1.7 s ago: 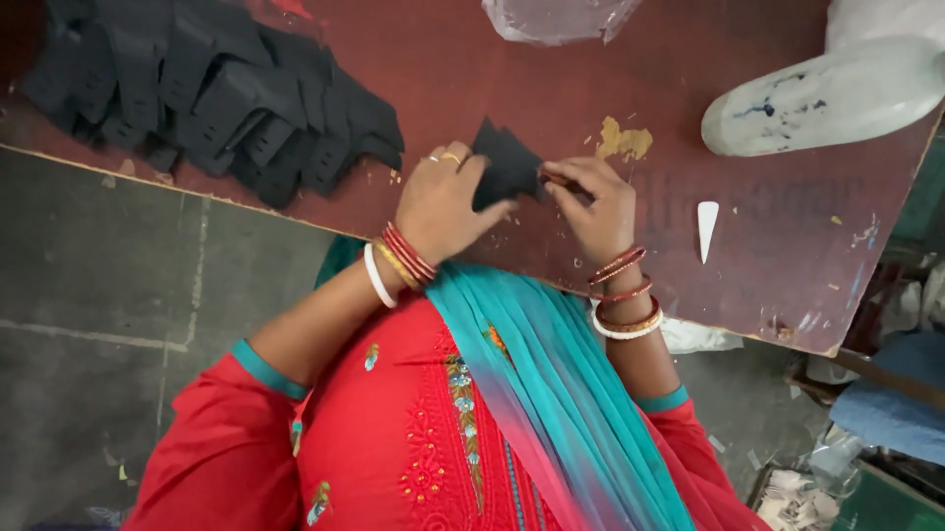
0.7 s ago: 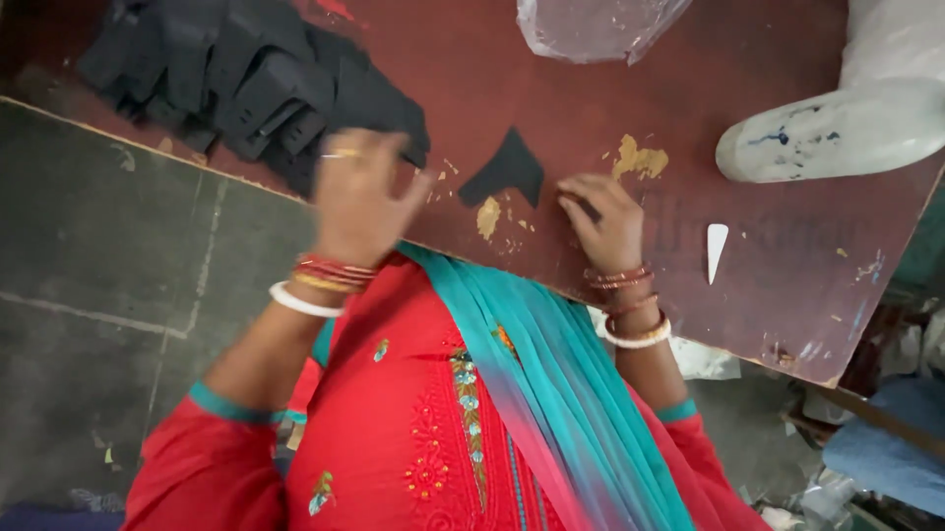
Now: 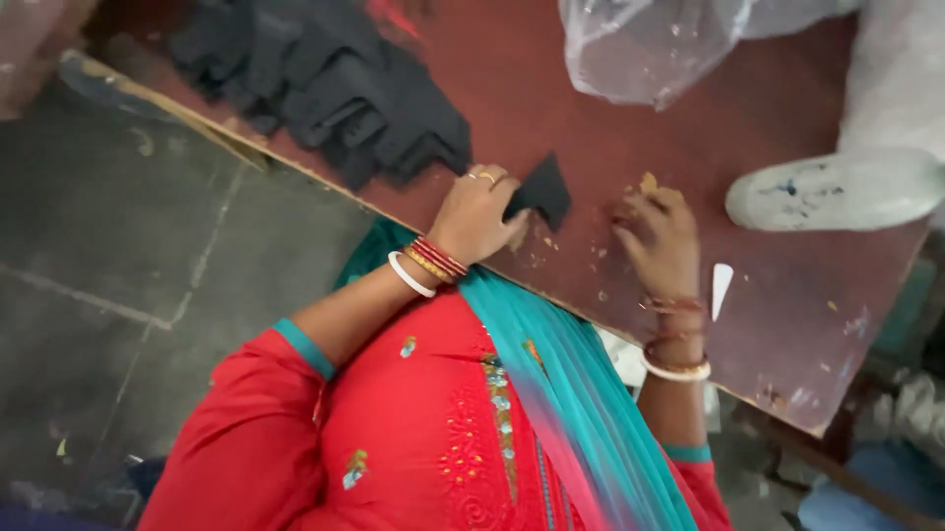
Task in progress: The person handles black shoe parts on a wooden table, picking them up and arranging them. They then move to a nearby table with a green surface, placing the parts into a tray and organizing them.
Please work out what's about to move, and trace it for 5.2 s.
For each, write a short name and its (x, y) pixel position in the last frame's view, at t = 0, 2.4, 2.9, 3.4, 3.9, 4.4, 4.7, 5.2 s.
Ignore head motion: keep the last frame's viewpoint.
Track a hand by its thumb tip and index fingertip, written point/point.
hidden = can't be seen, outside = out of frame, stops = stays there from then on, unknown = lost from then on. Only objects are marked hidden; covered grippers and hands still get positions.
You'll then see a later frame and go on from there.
stack of black shoe parts: (369, 96) (369, 96) (369, 96) (369, 96) (425, 10) (437, 28) (433, 18) (435, 26)
left hand: (522, 209)/(511, 184) (501, 150)/(489, 146) (492, 157)/(480, 148) (434, 91)/(424, 70) (444, 61)/outside (429, 60)/(389, 2) (431, 58)/outside (424, 66)/(391, 5)

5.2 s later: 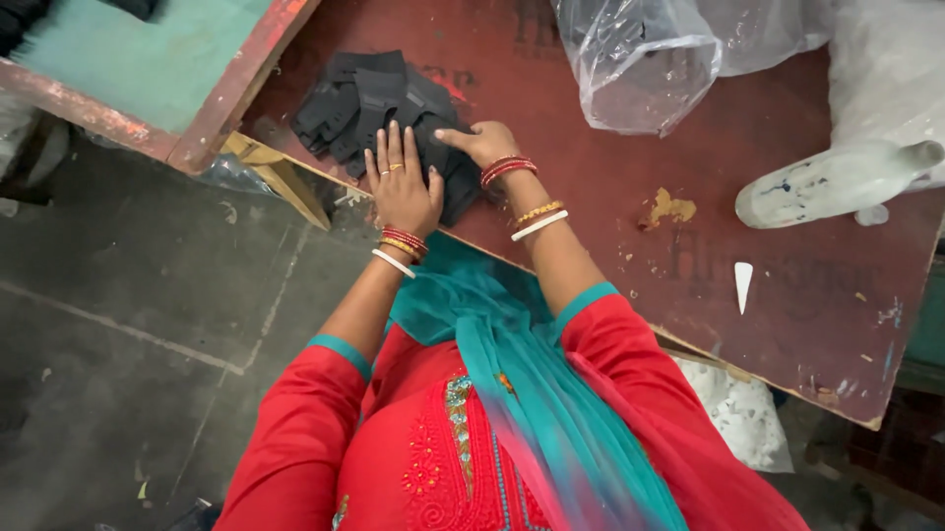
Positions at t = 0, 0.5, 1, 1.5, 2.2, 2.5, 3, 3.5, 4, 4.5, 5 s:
stack of black shoe parts: (437, 143) (433, 144) (443, 151) (542, 163) (575, 157) (568, 157) (565, 169) (561, 176) (556, 185) (557, 206) (560, 188)
left hand: (433, 170)/(404, 128) (430, 175)/(401, 129) (432, 171)/(405, 126) (504, 170)/(456, 103) (546, 197)/(554, 128) (543, 197)/(541, 138) (549, 205)/(546, 149) (560, 204)/(548, 166) (543, 168)/(562, 177) (547, 232)/(558, 174) (550, 233)/(543, 162)
right hand: (437, 136)/(464, 150) (435, 137)/(449, 137) (432, 155)/(438, 134) (552, 174)/(570, 144) (556, 201)/(601, 135) (553, 205)/(604, 128) (551, 202)/(602, 128) (666, 141)/(677, 133) (573, 177)/(585, 165) (538, 231)/(581, 162) (540, 223)/(590, 157)

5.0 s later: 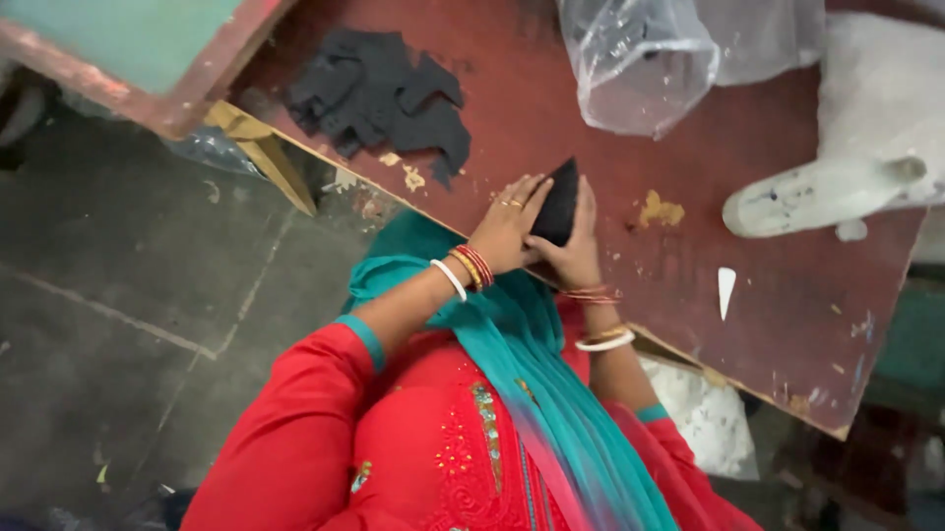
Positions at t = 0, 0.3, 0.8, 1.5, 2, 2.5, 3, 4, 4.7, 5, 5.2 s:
stack of black shoe parts: (557, 207) (562, 216) (546, 231) (559, 239) (568, 218) (591, 220) (556, 238) (573, 235) (564, 131) (325, 44) (167, 24)
left hand: (544, 250)/(542, 180) (545, 245)/(551, 173) (534, 259)/(534, 193) (547, 269)/(548, 212) (565, 252)/(543, 210) (560, 256)/(529, 163) (558, 269)/(547, 190) (564, 267)/(552, 208) (396, 243)/(384, 221) (346, 338)/(339, 329) (371, 400)/(366, 397)
right hand: (535, 240)/(588, 180) (546, 245)/(597, 185) (546, 259)/(577, 196) (553, 261)/(583, 206) (568, 239)/(566, 233) (576, 250)/(584, 227) (551, 262)/(575, 217) (573, 260)/(587, 233) (557, 174)/(566, 150) (340, 88)/(347, 58) (191, 60)/(194, 4)

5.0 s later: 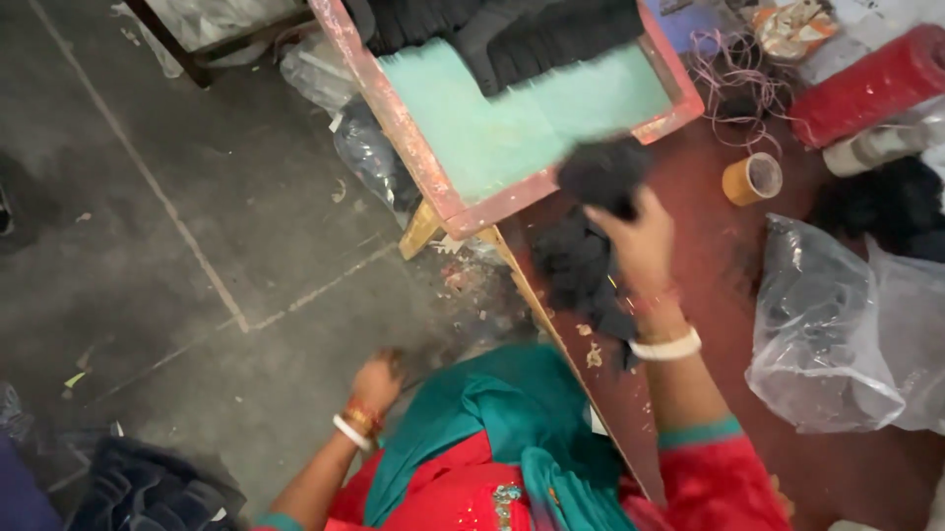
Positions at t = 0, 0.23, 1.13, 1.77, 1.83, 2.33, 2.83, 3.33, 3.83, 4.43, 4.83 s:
stack of black shoe parts: (602, 174) (489, 81) (457, 65) hidden hidden hidden hidden hidden hidden hidden (458, 44)
stack of black shoe parts: (576, 268) (576, 268) (576, 268) (576, 268) (576, 268) (613, 280) (617, 302) (614, 305) (621, 310) (593, 269) (599, 290)
left hand: (406, 365)/(402, 352) (381, 428)/(376, 421) (365, 405)/(361, 390) (475, 350)/(476, 340) (519, 332)/(520, 318) (607, 242)/(599, 201) (595, 285)/(591, 251) (595, 310)/(598, 268) (601, 308)/(603, 268) (590, 218)/(542, 183) (618, 255)/(573, 215)
right hand: (591, 211)/(608, 190) (487, 114)/(517, 79) (435, 79)/(501, 63) (684, 312)/(693, 303) (671, 317)/(678, 304) (602, 303)/(622, 268) (597, 358)/(631, 311) (590, 354)/(626, 323) (603, 361)/(628, 340) (593, 294)/(628, 244) (584, 296)/(610, 257)

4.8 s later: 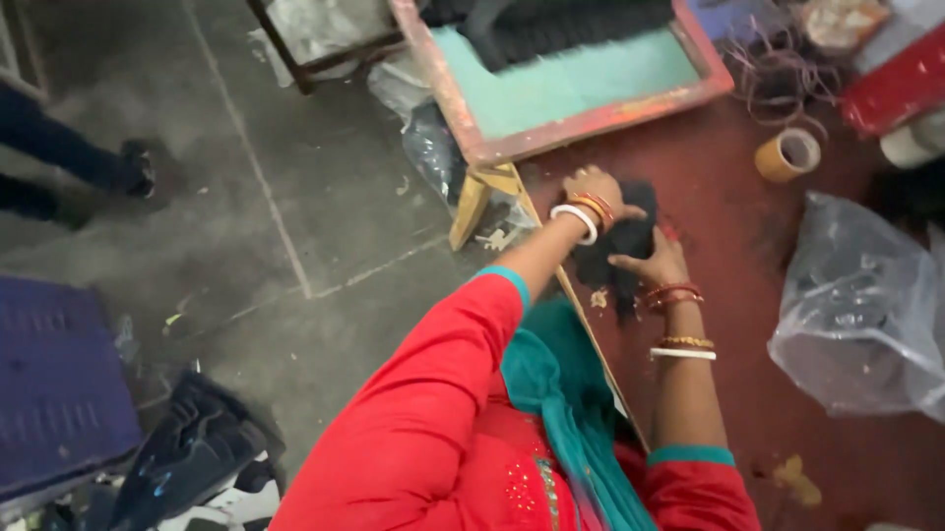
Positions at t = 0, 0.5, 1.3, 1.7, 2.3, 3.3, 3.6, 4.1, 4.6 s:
stack of black shoe parts: (620, 239) (626, 250) (653, 231) (658, 230) (680, 217) (665, 238) (663, 252) (665, 254) (676, 265)
black shoe part: hidden hidden hidden hidden hidden (688, 227) (691, 239) (666, 312) hidden
left hand: (645, 216)/(601, 183) (655, 235)/(621, 218) (643, 256)/(668, 214) (640, 260)/(672, 213) (629, 257)/(665, 206) (644, 265)/(690, 192) (637, 287)/(671, 210) (645, 282)/(672, 217) (639, 294)/(685, 230)
right hand: (613, 261)/(642, 227) (612, 265)/(648, 242) (625, 259)/(690, 214) (629, 261)/(699, 218) (632, 266)/(726, 220) (628, 260)/(703, 221) (676, 260)/(744, 224) (689, 325)/(702, 316) (645, 296)/(710, 247)

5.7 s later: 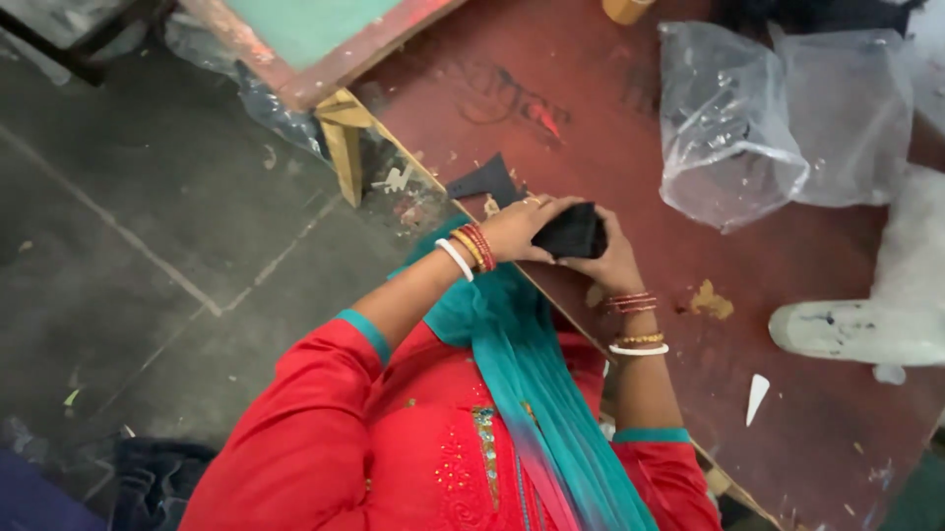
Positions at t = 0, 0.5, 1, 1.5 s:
stack of black shoe parts: (571, 232) (575, 224) (564, 193) (457, 156)
left hand: (554, 258)/(580, 191) (553, 249)/(573, 184) (562, 236)/(536, 175) (474, 209)/(431, 148)
right hand: (562, 260)/(590, 204) (562, 255)/(588, 196) (571, 229)/(567, 190) (447, 196)/(445, 150)

